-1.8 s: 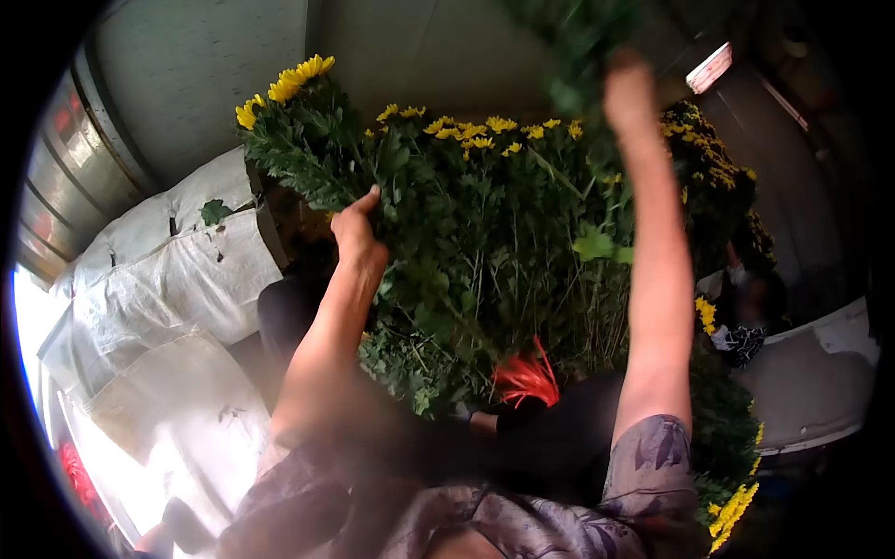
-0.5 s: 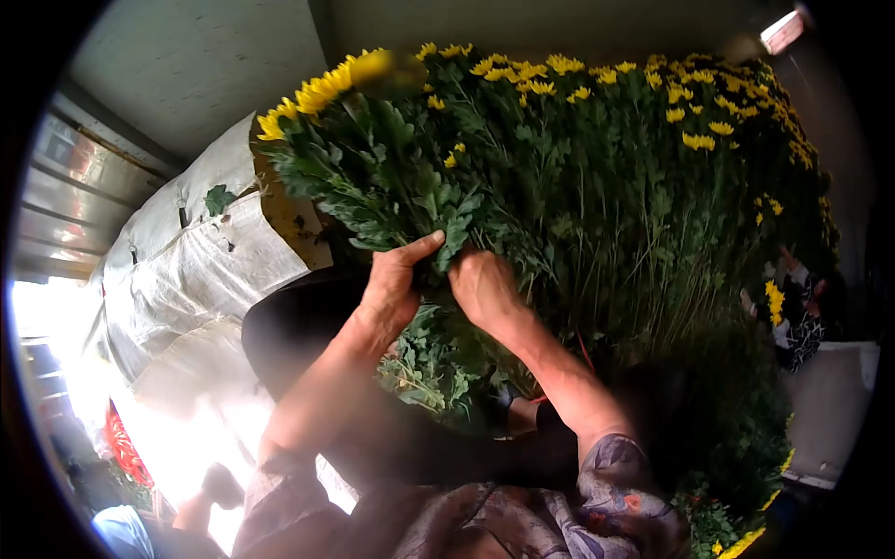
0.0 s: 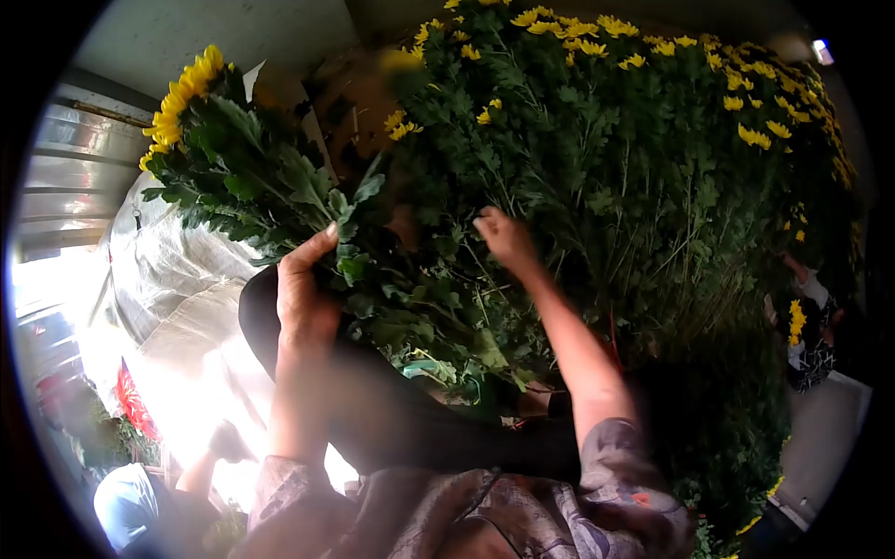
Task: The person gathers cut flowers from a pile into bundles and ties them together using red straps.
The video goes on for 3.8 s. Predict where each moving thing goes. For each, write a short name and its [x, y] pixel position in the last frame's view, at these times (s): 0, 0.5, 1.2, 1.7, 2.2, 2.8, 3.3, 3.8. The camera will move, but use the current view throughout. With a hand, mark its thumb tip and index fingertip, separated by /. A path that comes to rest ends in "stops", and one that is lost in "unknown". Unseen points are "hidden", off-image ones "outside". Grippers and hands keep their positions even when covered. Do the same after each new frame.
bunch of yellow chrysanthemums: [308, 217] [317, 204] [366, 175] [387, 162] [379, 139] [410, 172] [296, 226] [253, 252]
yellow chrysanthemum stems: hidden hidden [581, 152] [664, 91] [494, 187] hidden hidden hidden
left hand: [333, 229]/[349, 214] [341, 217]/[346, 201] [400, 207]/[393, 178] [431, 197]/[429, 188] [432, 165]/[446, 168] [413, 187]/[426, 175] [260, 189]/[294, 167] [179, 235]/[206, 204]
right hand: [475, 220]/[482, 211] [529, 189]/[537, 176] [565, 167]/[589, 164] [637, 119]/[647, 115] [522, 231]/[524, 185] [458, 320]/[456, 263] [488, 295]/[480, 289] [699, 186]/[713, 174]

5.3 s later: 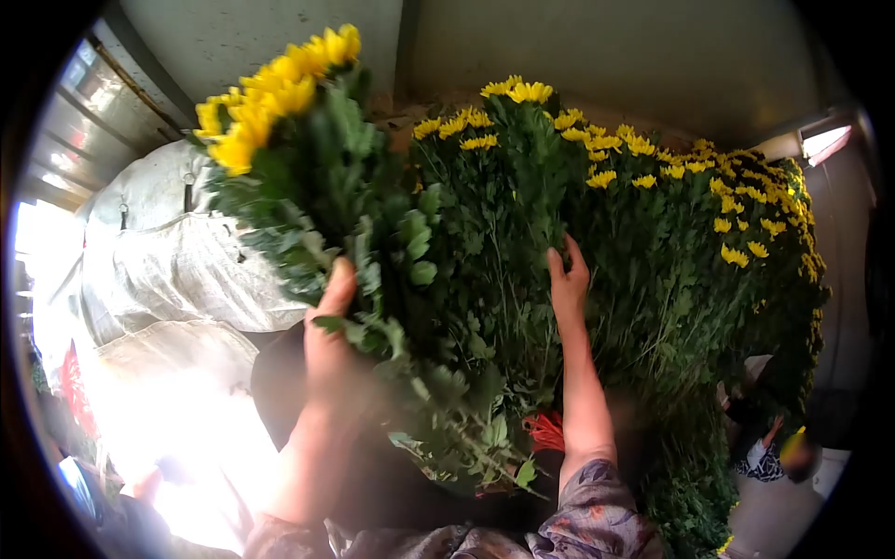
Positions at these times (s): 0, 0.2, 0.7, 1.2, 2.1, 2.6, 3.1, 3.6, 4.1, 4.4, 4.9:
bunch of yellow chrysanthemums: [357, 252] [387, 256] [324, 287] [322, 273] [327, 267] [329, 266] [340, 258] [408, 254] [416, 262] [387, 247] [417, 286]
yellow chrysanthemum stem: hidden hidden hidden hidden hidden [504, 227] [534, 220] [617, 198] [583, 217] [808, 223] hidden
left hand: [336, 261]/[371, 252] [387, 261]/[395, 254] [310, 276]/[341, 263] [299, 269]/[333, 247] [292, 278]/[339, 256] [285, 302]/[327, 278] [324, 270]/[370, 259] [404, 265]/[429, 261] [391, 255]/[416, 254] [403, 266]/[407, 232] [448, 313]/[440, 284]
right hand: [550, 252]/[560, 235] [547, 259]/[549, 241] [474, 278]/[491, 262] [447, 288]/[454, 276] [482, 229]/[497, 215] [495, 234]/[505, 223] [521, 231]/[521, 224] [616, 210]/[629, 198] [592, 235]/[571, 234] [788, 286]/[739, 240] [455, 348]/[456, 337]

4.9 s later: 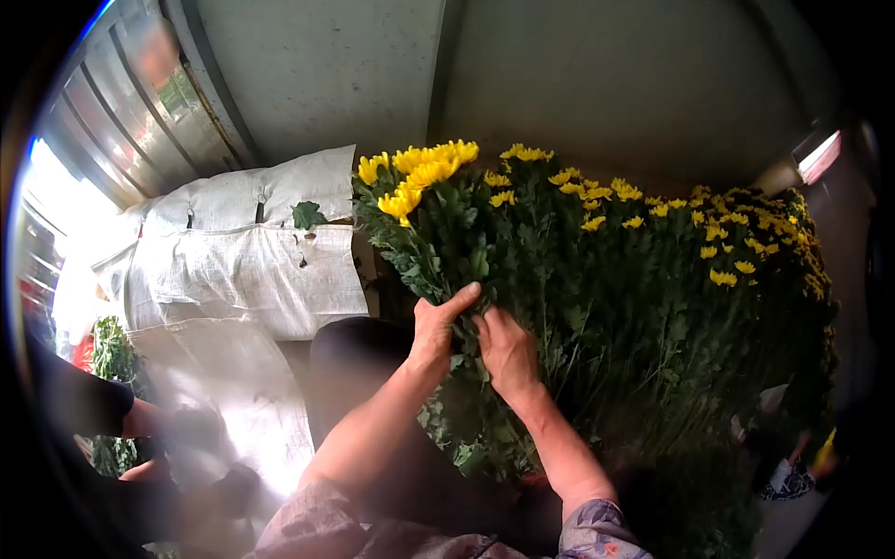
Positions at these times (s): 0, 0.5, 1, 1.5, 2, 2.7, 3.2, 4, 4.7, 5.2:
bunch of yellow chrysanthemums: [454, 273] [457, 274] [348, 255] [367, 253] [410, 257] [425, 261] [410, 257] [446, 245] [478, 268] [473, 262]
left hand: [476, 288]/[470, 275] [477, 286]/[469, 278] [333, 255]/[346, 240] [357, 260]/[370, 244] [392, 276]/[407, 261] [413, 343]/[411, 331] [418, 360]/[407, 350] [464, 268]/[457, 270] [475, 297]/[479, 283] [505, 295]/[491, 277]
right hand: [480, 322]/[482, 311] [484, 343]/[486, 323] [471, 331]/[482, 321] [533, 302]/[540, 291] [569, 351]/[579, 328] [624, 302]/[638, 297] [547, 301]/[560, 293] [542, 267]/[562, 254] [509, 366]/[520, 334] [498, 374]/[511, 340]

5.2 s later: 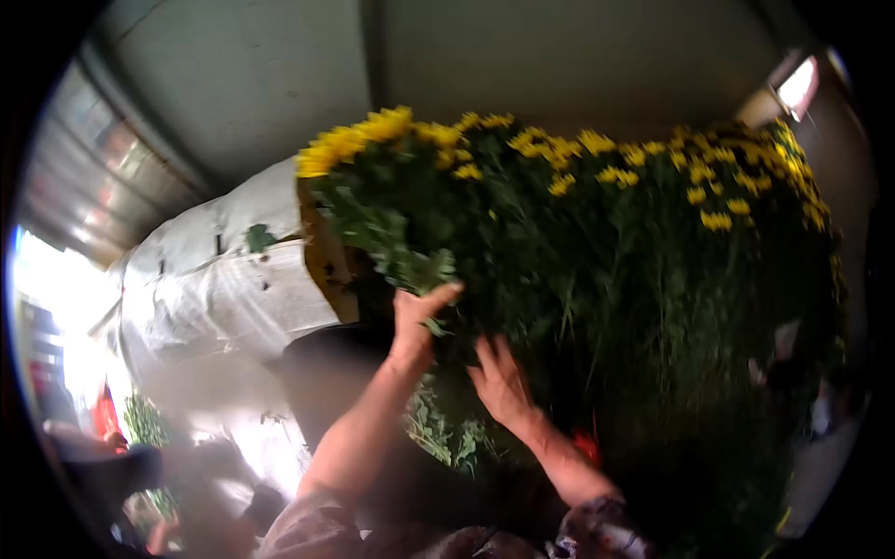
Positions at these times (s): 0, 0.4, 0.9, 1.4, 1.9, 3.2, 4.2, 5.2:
bunch of yellow chrysanthemums: [420, 259] [387, 257] [402, 251] [426, 260] [380, 244] [571, 423] [585, 428] [526, 401]
left hand: [459, 288]/[445, 270] [405, 274]/[391, 252] [440, 289]/[434, 273] [455, 299]/[449, 279] [397, 272]/[394, 263] [496, 438]/[520, 394] [488, 414]/[521, 383] [475, 470]/[495, 431]
right hand: [473, 370]/[481, 333] [585, 325]/[592, 320] [577, 250]/[587, 242] [492, 295]/[491, 262] [520, 361]/[515, 349] [528, 491]/[571, 444] [537, 526]/[583, 505] [676, 450]/[671, 445]

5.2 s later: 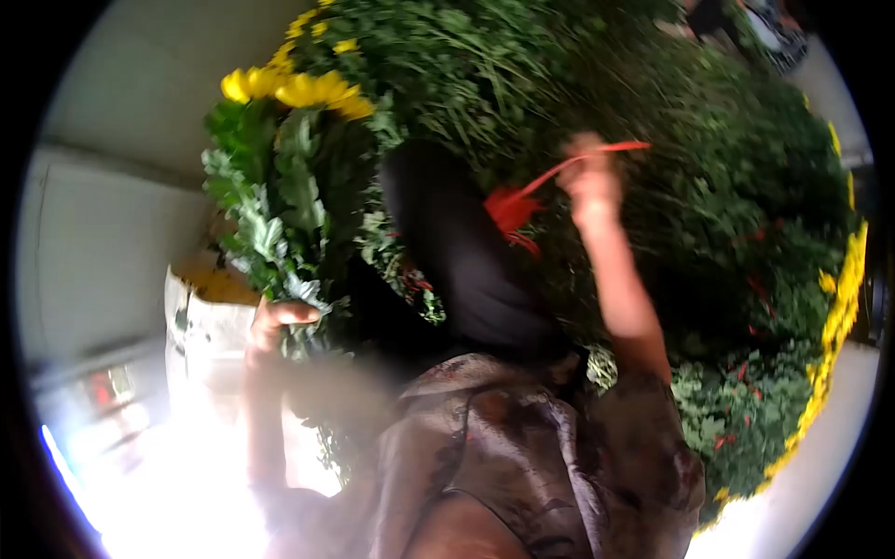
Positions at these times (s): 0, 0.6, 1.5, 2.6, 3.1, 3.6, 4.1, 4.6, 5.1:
bunch of yellow chrysanthemums: [294, 245] [272, 271] [348, 296] [341, 304] [342, 299] [348, 306] [349, 312] [360, 306] [361, 310]
red strap: [576, 159] [358, 282] [326, 200] [326, 251] [362, 268] [369, 273] [359, 279] [351, 252] [368, 245]
left hand: [305, 331]/[306, 286] [272, 338]/[287, 294] [386, 253]/[377, 249] [321, 242]/[339, 251] [346, 248]/[336, 242] [335, 274]/[327, 273] [347, 237]/[348, 264] [368, 270]/[369, 267] [381, 293]/[368, 253]
right hand: [590, 142]/[580, 142] [325, 304]/[319, 297] [333, 219]/[341, 219] [363, 269]/[354, 255] [364, 246]/[354, 239] [408, 278]/[403, 277] [403, 309]/[409, 303] [388, 270]/[376, 248] [385, 268]/[392, 264]

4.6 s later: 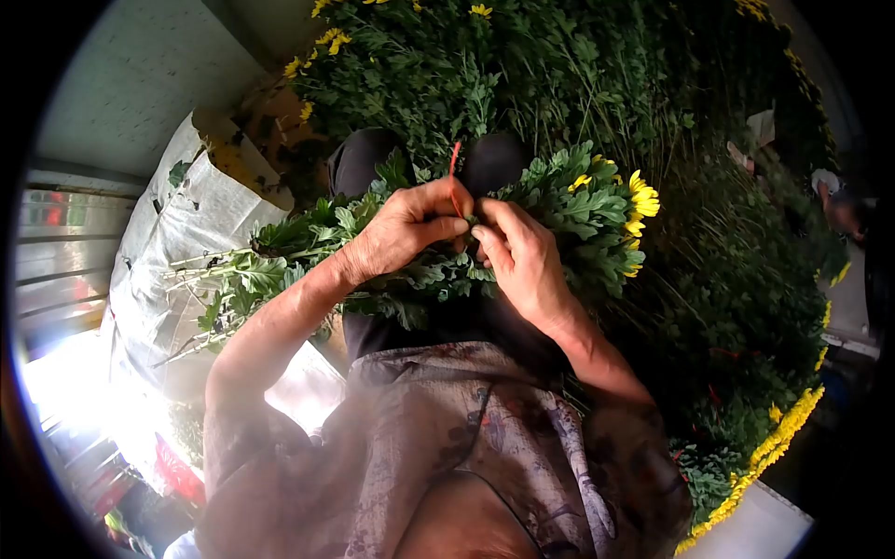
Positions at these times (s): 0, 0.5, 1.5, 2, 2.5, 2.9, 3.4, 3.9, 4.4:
bunch of yellow chrysanthemums: [434, 252] [431, 256] [425, 252] [423, 250] [350, 270] [397, 240] [425, 218] [496, 199] [683, 194]
red strap: [454, 196] [475, 200] [466, 238] [463, 233] hidden hidden hidden [495, 200] [683, 197]
left hand: [465, 222]/[467, 220] [463, 250]/[470, 207] [450, 251]/[460, 235] [442, 263]/[445, 245] [439, 292]/[432, 265] [268, 316]/[226, 260] [229, 290]/[202, 265] [222, 188]/[231, 180] [152, 116]/[158, 110]
right hand: [479, 232]/[480, 206] [479, 228]/[487, 229] [480, 240]/[478, 233] [497, 241]/[495, 231] [441, 301]/[414, 230] [511, 263]/[479, 195] [546, 259]/[500, 182] [512, 222]/[495, 141] [703, 224]/[700, 173]

